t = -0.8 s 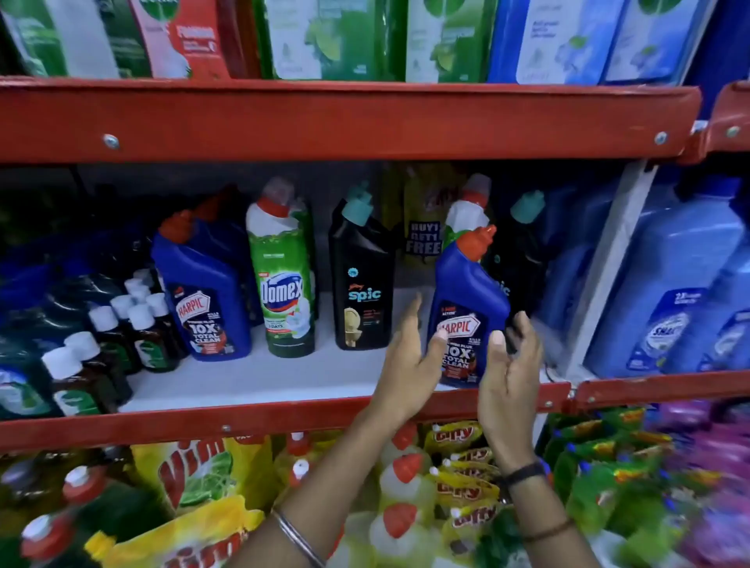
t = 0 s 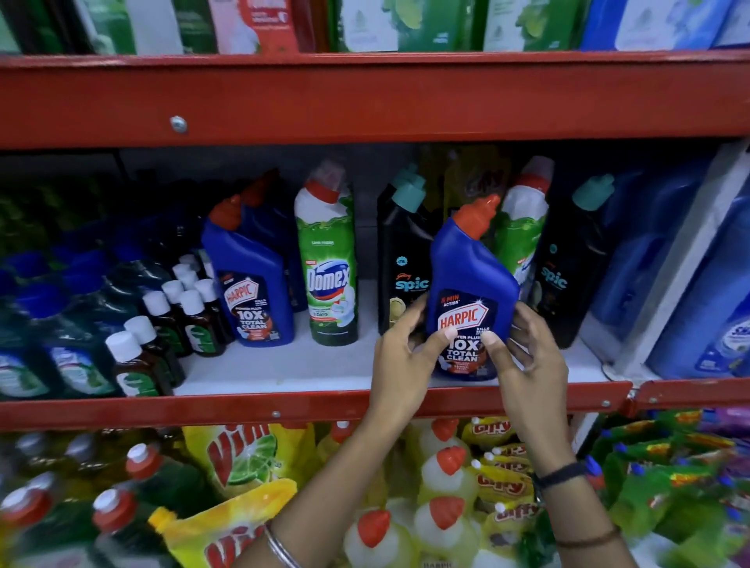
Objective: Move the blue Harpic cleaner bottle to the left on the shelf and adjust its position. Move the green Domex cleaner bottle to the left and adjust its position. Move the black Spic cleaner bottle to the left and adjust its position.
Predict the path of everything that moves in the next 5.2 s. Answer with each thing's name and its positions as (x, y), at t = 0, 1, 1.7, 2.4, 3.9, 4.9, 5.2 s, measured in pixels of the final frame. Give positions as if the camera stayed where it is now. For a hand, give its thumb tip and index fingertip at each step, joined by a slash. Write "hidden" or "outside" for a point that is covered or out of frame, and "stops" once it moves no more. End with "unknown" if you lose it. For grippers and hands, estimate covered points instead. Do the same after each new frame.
blue Harpic cleaner bottle: (471, 299) (233, 306) stops
green Domex cleaner bottle: (517, 244) (517, 244) (517, 244) (518, 242) (321, 283) stops
left hand: (449, 330)/(447, 293) (215, 336)/(198, 292) (344, 327)/(338, 292) (498, 305)/(490, 268) (309, 326)/(283, 288) (514, 310)/(510, 285) (534, 283)/(522, 260)
right hand: (484, 333)/(502, 300) (248, 334)/(276, 303) (422, 313)/(426, 300) (526, 298)/(522, 270) (330, 318)/(349, 293) (555, 307)/(600, 289) (561, 306)/(599, 284)

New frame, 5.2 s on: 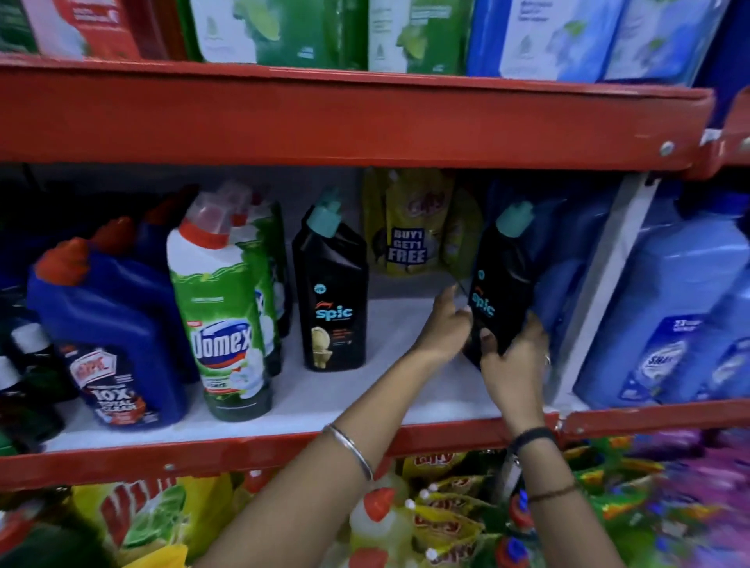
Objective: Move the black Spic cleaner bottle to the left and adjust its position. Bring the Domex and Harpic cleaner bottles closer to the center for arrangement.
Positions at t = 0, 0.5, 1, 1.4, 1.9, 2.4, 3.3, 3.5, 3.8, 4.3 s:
green Domex cleaner bottle: (220, 316) (220, 316) (220, 316) (220, 316) (220, 316) (220, 316) (204, 317) (205, 317) (193, 319) (178, 323)
black Spic cleaner bottle: (498, 290) (466, 292) (352, 318) (332, 321) stops
left hand: (463, 310)/(454, 284) (446, 328)/(444, 313) (322, 371)/(330, 339) (311, 380)/(296, 338) unknown
right hand: (488, 333)/(526, 310) (476, 325)/(498, 297) (371, 357)/(382, 318) (348, 356)/(357, 319) (365, 352)/(359, 326) (363, 360)/(365, 329) (234, 372)/(239, 333) (233, 372)/(247, 331) (230, 370)/(235, 337) (82, 416)/(156, 349)

